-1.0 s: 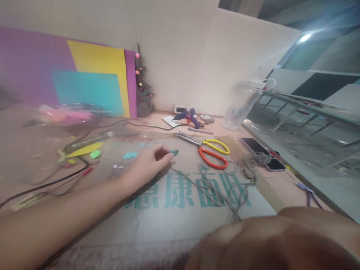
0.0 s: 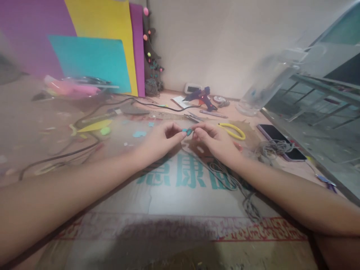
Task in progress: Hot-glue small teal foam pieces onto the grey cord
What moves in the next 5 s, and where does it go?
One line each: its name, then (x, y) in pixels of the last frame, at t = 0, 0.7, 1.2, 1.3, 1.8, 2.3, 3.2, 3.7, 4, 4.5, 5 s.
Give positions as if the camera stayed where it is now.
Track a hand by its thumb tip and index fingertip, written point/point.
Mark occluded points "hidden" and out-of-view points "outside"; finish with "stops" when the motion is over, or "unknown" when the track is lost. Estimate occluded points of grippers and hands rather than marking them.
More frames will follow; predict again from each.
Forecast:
right hand: (195, 129)/(191, 132) (193, 132)/(190, 136) (198, 131)/(199, 122) (197, 131)/(198, 123) (200, 133)/(202, 128) (199, 131)/(201, 125) (202, 132)/(204, 130) (200, 125)/(202, 120) (197, 129)/(201, 120) (196, 129)/(198, 123) (196, 131)/(199, 121)

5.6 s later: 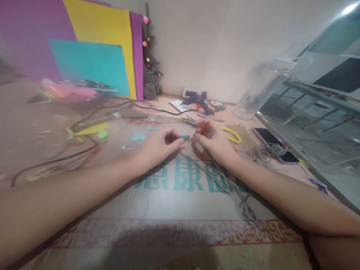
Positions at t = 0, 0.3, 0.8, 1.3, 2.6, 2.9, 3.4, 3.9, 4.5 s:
right hand: (195, 137)/(197, 126) (198, 138)/(201, 131) (194, 134)/(199, 130) (194, 133)/(196, 128) (195, 129)/(194, 136) (195, 130)/(195, 134) (195, 130)/(194, 133) (188, 138)/(187, 139) (188, 138)/(189, 142)

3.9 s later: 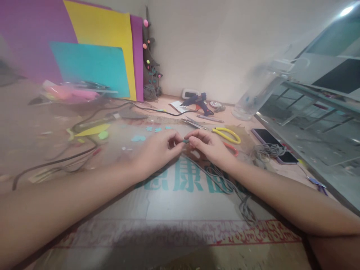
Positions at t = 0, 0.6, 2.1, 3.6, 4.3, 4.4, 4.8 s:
right hand: (188, 139)/(187, 140) (188, 139)/(188, 143) (193, 137)/(193, 131) (195, 139)/(197, 136) (195, 138)/(196, 134) (195, 136)/(195, 131) (196, 131)/(195, 135)

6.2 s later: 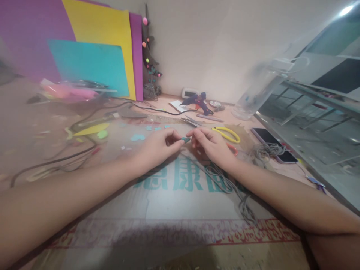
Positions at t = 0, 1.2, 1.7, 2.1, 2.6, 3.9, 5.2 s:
right hand: (193, 131)/(188, 139) (195, 131)/(195, 134) (199, 129)/(197, 126) (196, 134)/(196, 128) (196, 136)/(196, 131) (188, 139)/(185, 137) (190, 136)/(189, 141)

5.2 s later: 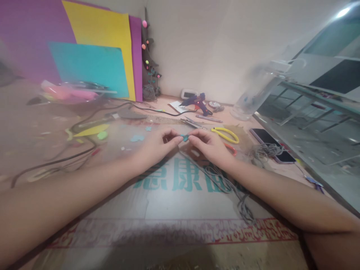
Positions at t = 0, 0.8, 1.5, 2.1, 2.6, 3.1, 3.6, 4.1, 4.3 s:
left hand: (183, 139)/(180, 143) (182, 142)/(180, 146) (182, 139)/(178, 133) (181, 133)/(178, 139) (184, 143)/(182, 147) (185, 137)/(183, 140) (184, 141)/(182, 147) (181, 135)/(177, 142) (181, 134)/(178, 141)
right hand: (189, 136)/(188, 141) (186, 142)/(186, 144) (192, 133)/(191, 136) (193, 133)/(191, 136) (190, 136)/(188, 140) (188, 138)/(189, 142) (189, 135)/(186, 138) (183, 149)/(178, 131) (197, 127)/(189, 128)

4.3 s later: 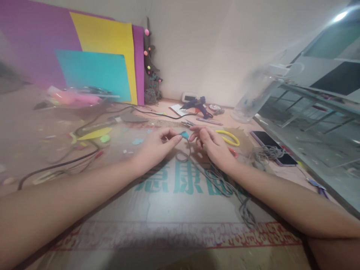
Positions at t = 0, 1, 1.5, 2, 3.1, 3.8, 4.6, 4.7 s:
small teal foam piece: (184, 135) (186, 140) (184, 139) (185, 137) (179, 130) stops
grey cord: (208, 178) (209, 179) (208, 178) (207, 177) (205, 172) stops
dark blue hot glue gun: (196, 104) (196, 104) (196, 104) hidden (209, 139) (207, 142) stops
left hand: (182, 137)/(179, 144) (183, 140)/(179, 147) (180, 138)/(179, 145) (182, 138)/(179, 144) (175, 131)/(173, 137) stops
right hand: (198, 131)/(190, 132) (197, 129)/(196, 133) (210, 114)/(211, 110) unknown

